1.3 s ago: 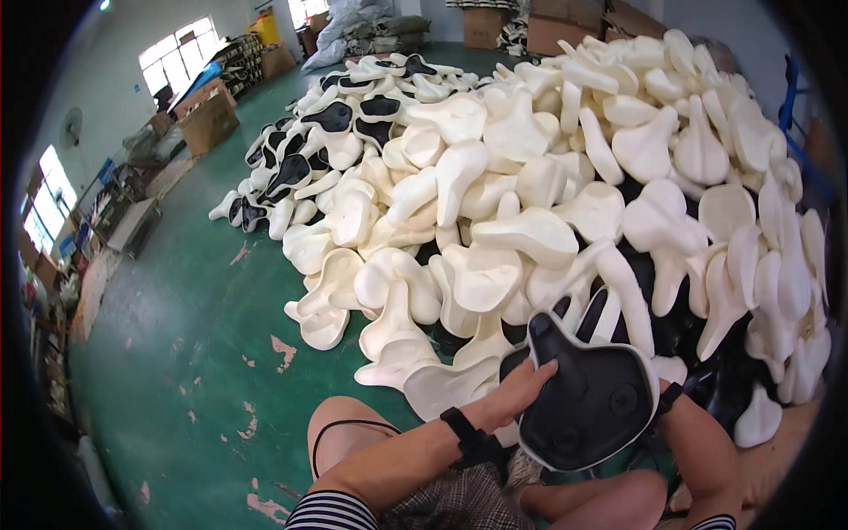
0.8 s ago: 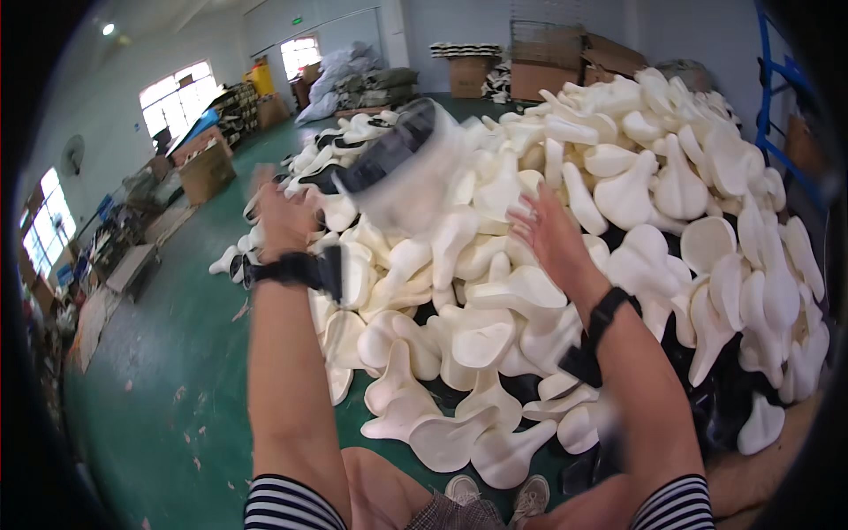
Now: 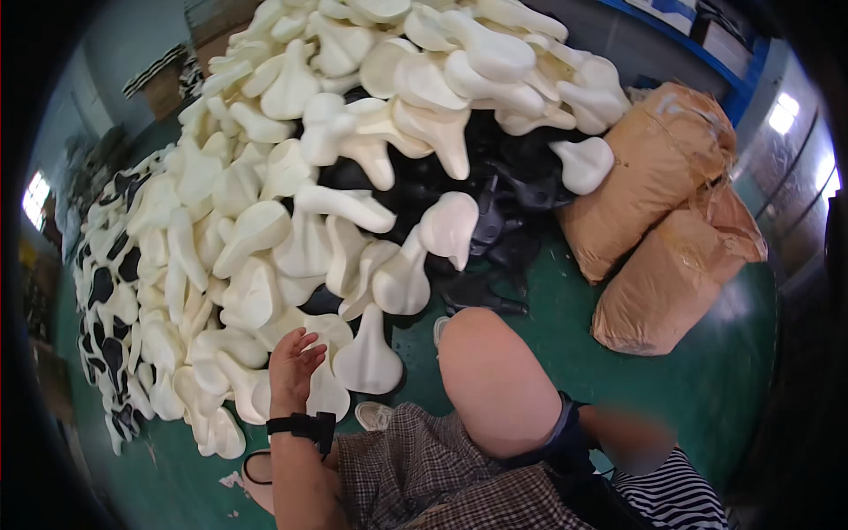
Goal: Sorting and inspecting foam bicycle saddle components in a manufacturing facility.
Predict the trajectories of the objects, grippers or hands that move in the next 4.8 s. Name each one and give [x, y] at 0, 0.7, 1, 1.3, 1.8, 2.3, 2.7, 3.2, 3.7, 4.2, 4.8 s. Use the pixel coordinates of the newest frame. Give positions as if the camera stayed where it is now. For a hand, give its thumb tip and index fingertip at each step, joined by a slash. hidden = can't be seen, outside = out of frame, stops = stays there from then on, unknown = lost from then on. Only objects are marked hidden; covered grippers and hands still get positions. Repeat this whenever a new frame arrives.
white foam saddle pad: [344, 254] [344, 254] [344, 254] [344, 254] [344, 254] [344, 254] [344, 254] [344, 254] [346, 241] [348, 228] [347, 241]
white foam saddle pad: [344, 207] [344, 207] [344, 207] [344, 207] [344, 207] [344, 207] [344, 207] [344, 207] [353, 214] [373, 234] [373, 234]
left hand: [296, 332]/[303, 330] [356, 302]/[357, 304] [333, 320]/[329, 320] [406, 253]/[400, 247] [588, 202]/[584, 197] [462, 250]/[486, 258] [276, 257]/[289, 248] [287, 186]/[288, 188] [360, 215]/[341, 226] [362, 235]/[338, 239] [344, 257]/[333, 248]
right hand: [512, 417]/[514, 408] [450, 430]/[453, 427] [502, 346]/[497, 347] [539, 170]/[529, 174] outside [390, 195]/[393, 191] [449, 240]/[435, 242] [388, 292]/[389, 312] [486, 288]/[487, 284] [461, 299]/[446, 288] [467, 304]/[457, 305]

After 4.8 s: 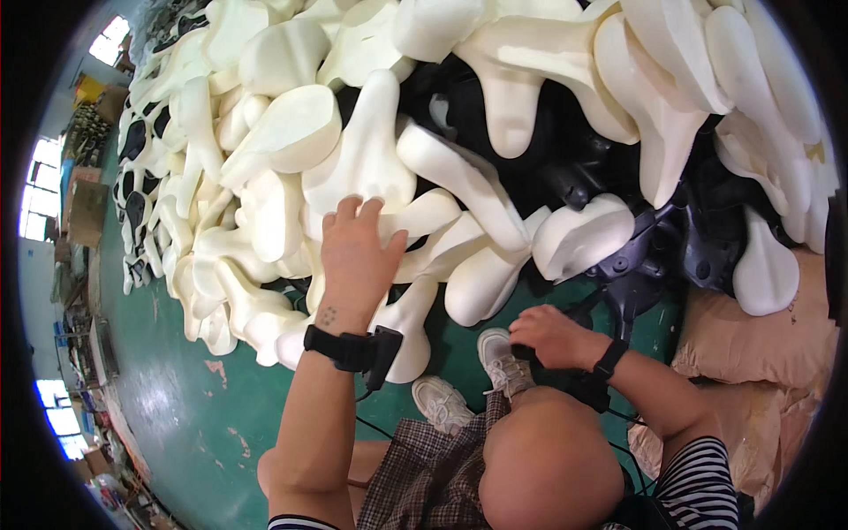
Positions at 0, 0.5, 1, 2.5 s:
black plastic saddle shell: [563, 331] [549, 322] [565, 341] [444, 331]
white foam saddle pad: [404, 223] [403, 319] [394, 343] [394, 343]
left hand: [395, 232]/[382, 210] [312, 270]/[312, 265] [372, 317]/[372, 311] [349, 281]/[333, 253]
right hand: [534, 349]/[522, 344] [574, 348]/[582, 349] [582, 365]/[581, 353] [496, 298]/[498, 267]

